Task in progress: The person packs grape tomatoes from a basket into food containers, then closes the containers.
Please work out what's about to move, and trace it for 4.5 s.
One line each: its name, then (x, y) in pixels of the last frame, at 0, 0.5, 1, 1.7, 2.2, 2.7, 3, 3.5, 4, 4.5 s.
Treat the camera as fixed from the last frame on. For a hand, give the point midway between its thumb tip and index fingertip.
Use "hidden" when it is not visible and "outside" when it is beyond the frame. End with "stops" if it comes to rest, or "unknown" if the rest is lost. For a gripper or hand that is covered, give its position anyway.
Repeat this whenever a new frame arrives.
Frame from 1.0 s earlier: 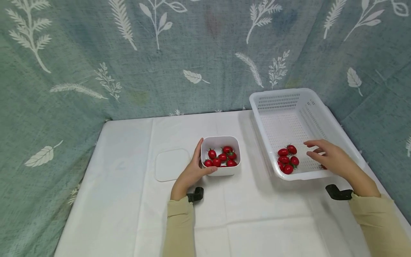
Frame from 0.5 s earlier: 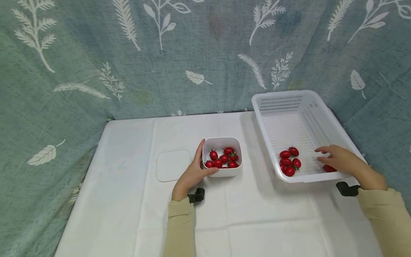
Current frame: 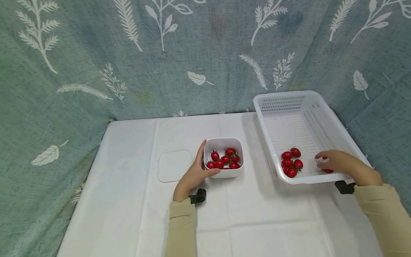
red grape tomato: (328, 170) (325, 165) (320, 164) (318, 155) (303, 152) (277, 155) (262, 154) (246, 154) (233, 154) (231, 155)
right hand: (307, 163) (308, 170) (306, 169) (303, 156) (289, 153) (266, 155) (251, 153) (234, 153) (221, 155) (218, 154)

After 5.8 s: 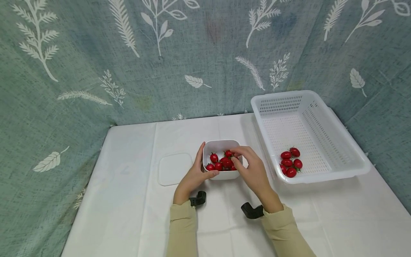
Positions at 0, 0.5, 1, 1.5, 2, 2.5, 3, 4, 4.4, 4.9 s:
red grape tomato: (298, 163) (298, 163) (298, 163) (298, 163) (298, 163) (298, 163) (297, 163) (297, 164) (300, 157) (298, 151)
right hand: (224, 154) (239, 150) (260, 146) (270, 149) (276, 153) (283, 159) (283, 164) (286, 167) (288, 160) (285, 153)

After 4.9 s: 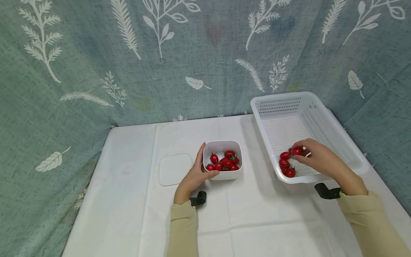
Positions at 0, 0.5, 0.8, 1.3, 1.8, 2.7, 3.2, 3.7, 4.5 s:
red grape tomato: (297, 151) (285, 150) (275, 147) (252, 149) (239, 153) (232, 155) (228, 154) (218, 153) (218, 153)
right hand: (284, 154) (273, 152) (264, 149) (241, 150) (228, 153) (221, 155) (222, 155) (223, 155) (239, 148)

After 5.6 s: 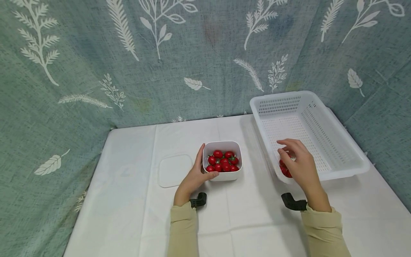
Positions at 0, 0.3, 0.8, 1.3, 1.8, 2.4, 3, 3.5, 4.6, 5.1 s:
red grape tomato: (283, 163) (283, 163) (283, 163) (285, 162) (283, 164) (284, 161) (285, 156) (284, 152) (270, 148) (255, 147)
right hand: (270, 146) (274, 149) (270, 159) (271, 162) (271, 167) (272, 165) (272, 158) (272, 153) (258, 149) (244, 147)

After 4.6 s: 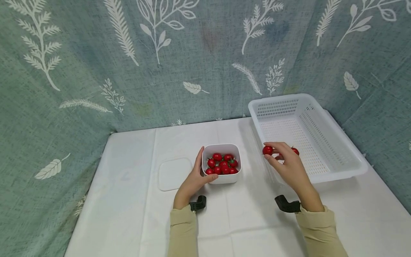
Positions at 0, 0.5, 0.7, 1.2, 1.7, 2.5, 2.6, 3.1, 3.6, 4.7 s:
red grape tomato: (268, 150) (253, 149) (248, 150) (237, 154) (235, 156) (234, 163) stops
right hand: (256, 150) (243, 149) (237, 149) (228, 153) (226, 156) (224, 157) (224, 157) (222, 162) (234, 161) (269, 148)

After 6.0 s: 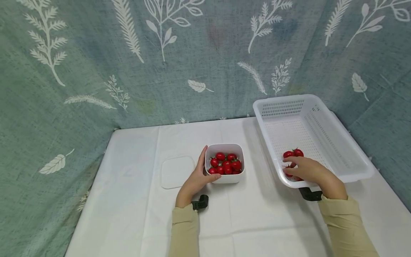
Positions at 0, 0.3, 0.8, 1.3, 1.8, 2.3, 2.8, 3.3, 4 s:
red grape tomato: (288, 172) (288, 169) (287, 170) (286, 168) (287, 159) (282, 157) (269, 152) (255, 150) (243, 153)
right hand: (274, 167) (275, 172) (277, 176) (276, 168) (274, 160) (271, 157) (258, 152) (245, 149) (234, 152)

